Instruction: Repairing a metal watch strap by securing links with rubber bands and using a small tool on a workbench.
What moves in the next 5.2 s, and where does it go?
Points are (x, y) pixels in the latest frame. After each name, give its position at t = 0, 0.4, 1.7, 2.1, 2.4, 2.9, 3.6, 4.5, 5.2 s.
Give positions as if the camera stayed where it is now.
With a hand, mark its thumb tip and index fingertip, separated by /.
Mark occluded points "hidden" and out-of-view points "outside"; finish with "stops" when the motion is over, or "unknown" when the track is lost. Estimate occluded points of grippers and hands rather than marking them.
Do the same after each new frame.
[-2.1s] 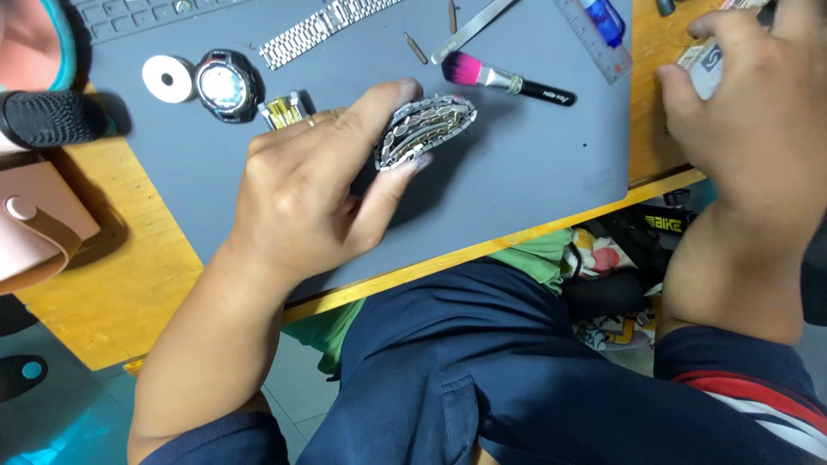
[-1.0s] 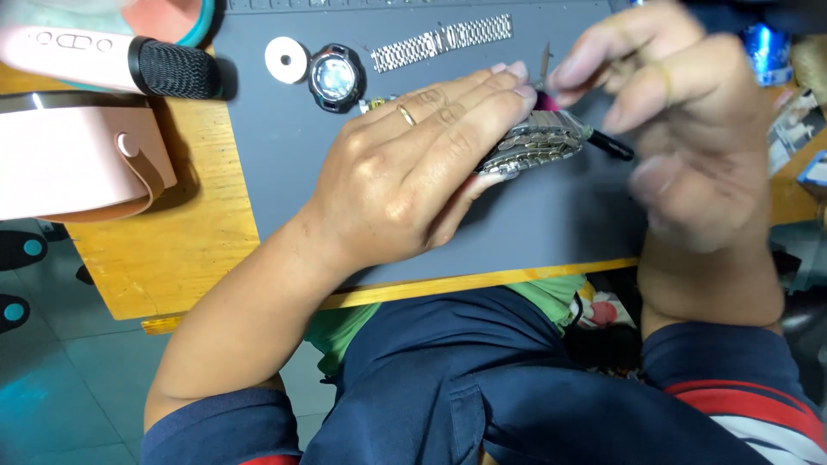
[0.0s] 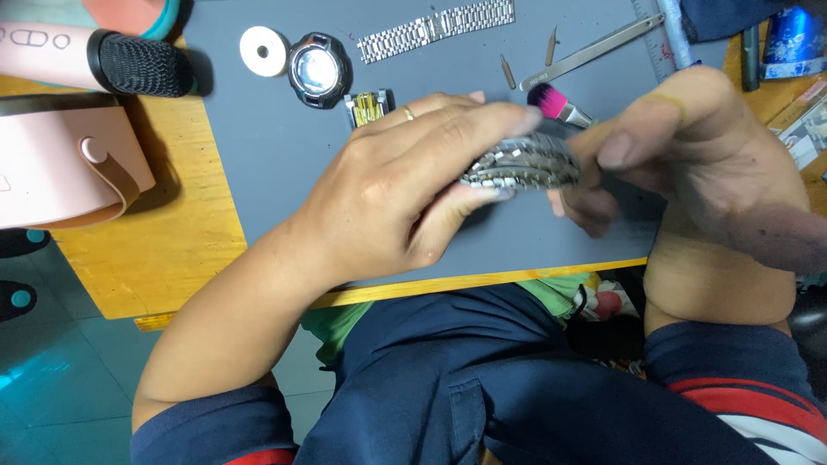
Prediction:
bundle of metal watch straps: (522, 164) (536, 214) (521, 153) (527, 147) (524, 141) (523, 128) (530, 150) (546, 158) (544, 153)
yellow rubber band: (675, 103) hidden (508, 137) (518, 158) (519, 160) (519, 151) (532, 150) (535, 164) (533, 161)
left hand: (498, 184)/(522, 117) (520, 232)/(562, 177) (505, 188)/(521, 106) (510, 177)/(522, 97) (509, 183)/(528, 99) (507, 165)/(518, 92) (516, 185)/(534, 106) (529, 224)/(540, 124) (522, 215)/(538, 121)
right hand: (818, 251)/(608, 155) (761, 248)/(541, 177) (534, 191)/(522, 200) (546, 199)/(547, 184) (558, 197)/(550, 177) (535, 205)/(518, 193) (555, 200)/(543, 192) (552, 218)/(538, 215) (544, 209)/(539, 212)

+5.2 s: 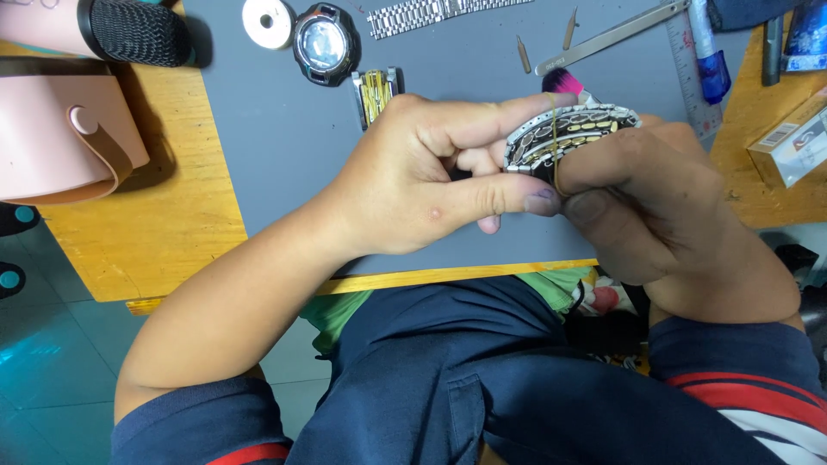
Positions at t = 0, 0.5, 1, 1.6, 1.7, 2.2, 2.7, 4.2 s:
bundle of metal watch straps: (569, 136) (561, 125) (555, 127) (557, 132) (553, 141) (545, 170) (543, 164) (526, 168)
yellow rubber band: (556, 145) (559, 142) (553, 139) (618, 69) (564, 91) (565, 152) (554, 148) (560, 148)
left hand: (541, 201)/(562, 102) (541, 178)/(562, 87) (542, 175)/(563, 97) (535, 168)/(562, 94) (533, 176)/(562, 101) (525, 213)/(573, 145) (527, 207)/(567, 133) (517, 203)/(556, 162)
right hand: (566, 195)/(559, 199) (584, 183)/(572, 190) (588, 182)/(572, 189) (627, 153)/(614, 98) (578, 172)/(585, 108) (528, 200)/(546, 154) (521, 194)/(539, 153) (528, 214)/(547, 151)

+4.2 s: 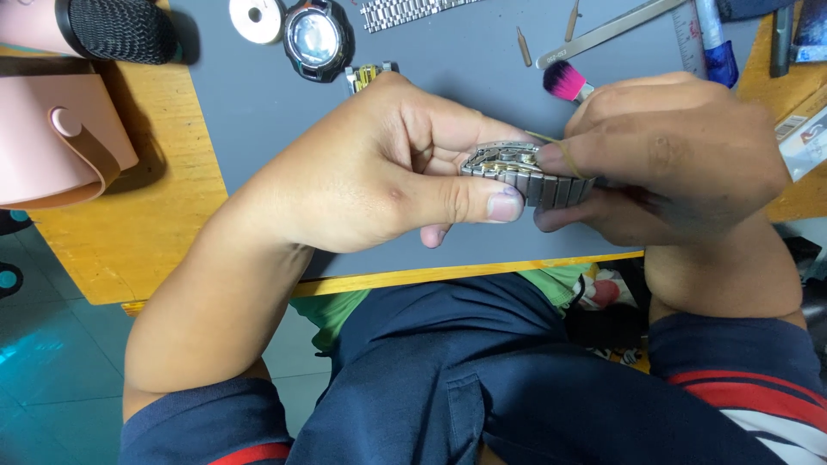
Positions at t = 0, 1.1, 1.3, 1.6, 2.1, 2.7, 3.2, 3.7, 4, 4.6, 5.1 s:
bundle of metal watch straps: (527, 174) (516, 105) (525, 97) (534, 107) (535, 107) (525, 75) (539, 133) (556, 154) (551, 148) (544, 102) (548, 103)
yellow rubber band: (563, 154) (519, 112) (507, 132) (520, 135) (529, 129) (509, 96) (616, 123) (558, 133) (550, 131) (549, 99) (550, 111)
left hand: (518, 213)/(559, 169) (512, 144)/(536, 97) (515, 138)/(531, 67) (518, 148)/(533, 58) (521, 148)/(539, 64) (488, 109)/(536, 48) (499, 158)/(563, 118) (539, 184)/(571, 111) (535, 176)/(559, 104) (526, 135)/(528, 57) (531, 136)/(542, 55)
right hand: (529, 220)/(549, 155) (528, 235)/(516, 160) (518, 238)/(501, 197) (569, 198)/(551, 197) (553, 198)/(527, 192) (533, 158)/(524, 165) (707, 92)/(668, 129) (715, 82)/(611, 64) (652, 87)/(567, 66) (569, 163)/(553, 148) (567, 172)/(552, 160)

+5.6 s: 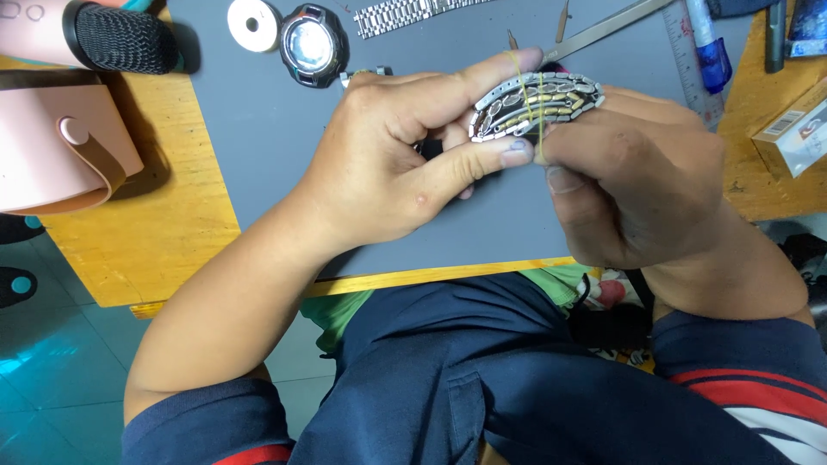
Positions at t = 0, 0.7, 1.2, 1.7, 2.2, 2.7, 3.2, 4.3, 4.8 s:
bundle of metal watch straps: (536, 106) (535, 109) (542, 112) (546, 115) (540, 108) (523, 108) (538, 179) (499, 100) (511, 129)
yellow rubber band: (538, 110) (534, 110) (534, 110) (535, 115) (534, 105) (516, 108) (541, 168) (486, 98) (517, 122)
left hand: (522, 152)/(532, 58) (520, 152)/(534, 57) (527, 161)/(544, 73) (529, 181)/(542, 78) (519, 140)/(543, 87) (492, 119)/(533, 95) (519, 190)/(551, 155) (455, 110)/(520, 82) (502, 152)/(505, 108)
right hand: (560, 167)/(549, 154) (552, 158)/(526, 150) (559, 159)/(544, 164) (551, 179)/(540, 156) (569, 161)/(544, 159) (542, 143)/(534, 151) (659, 69)/(622, 104) (549, 138)/(547, 127) (648, 142)/(659, 37)

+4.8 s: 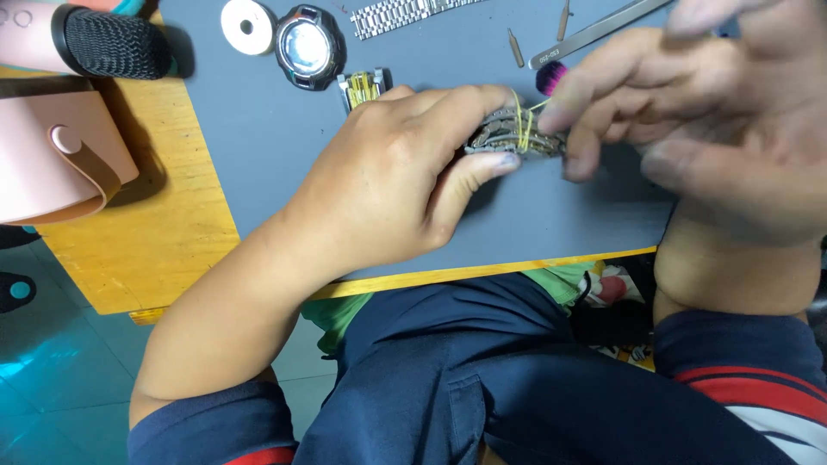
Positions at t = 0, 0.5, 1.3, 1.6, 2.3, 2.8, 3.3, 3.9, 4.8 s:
bundle of metal watch straps: (517, 133) (518, 101) (513, 120) (507, 117) (501, 84) (506, 86) (496, 79) (511, 103) (488, 95)
yellow rubber band: (523, 125) (522, 100) (497, 110) (492, 108) (514, 74) (512, 80) (491, 76) (515, 95) (478, 101)
left hand: (508, 156)/(511, 111) (496, 126)/(501, 71) (461, 113)/(538, 108) (459, 113)/(533, 113) (495, 116)/(493, 55) (488, 112)/(485, 47) (463, 92)/(507, 61) (479, 122)/(514, 56) (448, 86)/(510, 96)
right hand: (659, 145)/(673, 38) (586, 187)/(605, 227) (590, 191)/(616, 137) (570, 167)/(582, 100) (713, 179)/outside (561, 190)/(572, 215) (533, 191)/(554, 182) (526, 219)/(535, 211) (483, 206)/(457, 207)

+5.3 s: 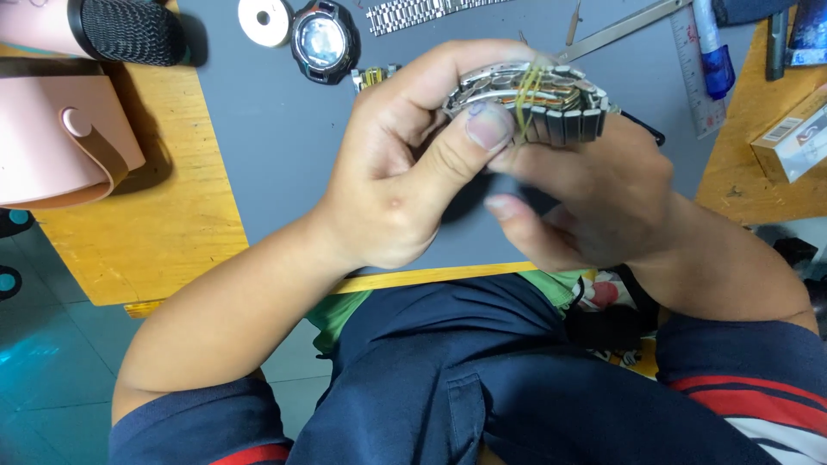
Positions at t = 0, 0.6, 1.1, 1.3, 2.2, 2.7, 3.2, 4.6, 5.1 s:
bundle of metal watch straps: (530, 102) (547, 120) (555, 123) (553, 115) (530, 86) (520, 115) (539, 208) (535, 101) hidden
yellow rubber band: (527, 93) (555, 108) (563, 112) (559, 109) (524, 85) (501, 112) (528, 196) (545, 103) hidden
left hand: (496, 116)/(533, 57) (516, 146)/(539, 78) (523, 148)/(552, 76) (520, 144)/(548, 70) (498, 90)/(539, 47) (467, 103)/(551, 87) (501, 198)/(577, 189) (523, 133)/(528, 59) (523, 211)/(533, 173)
right hand: (506, 203)/(502, 157) (529, 226)/(529, 160) (615, 211)/(589, 74) (546, 240)/(531, 168) (534, 186)/(520, 144) (541, 210)/(530, 184) (777, 165)/(703, 121) (815, 424)/(703, 135) unknown

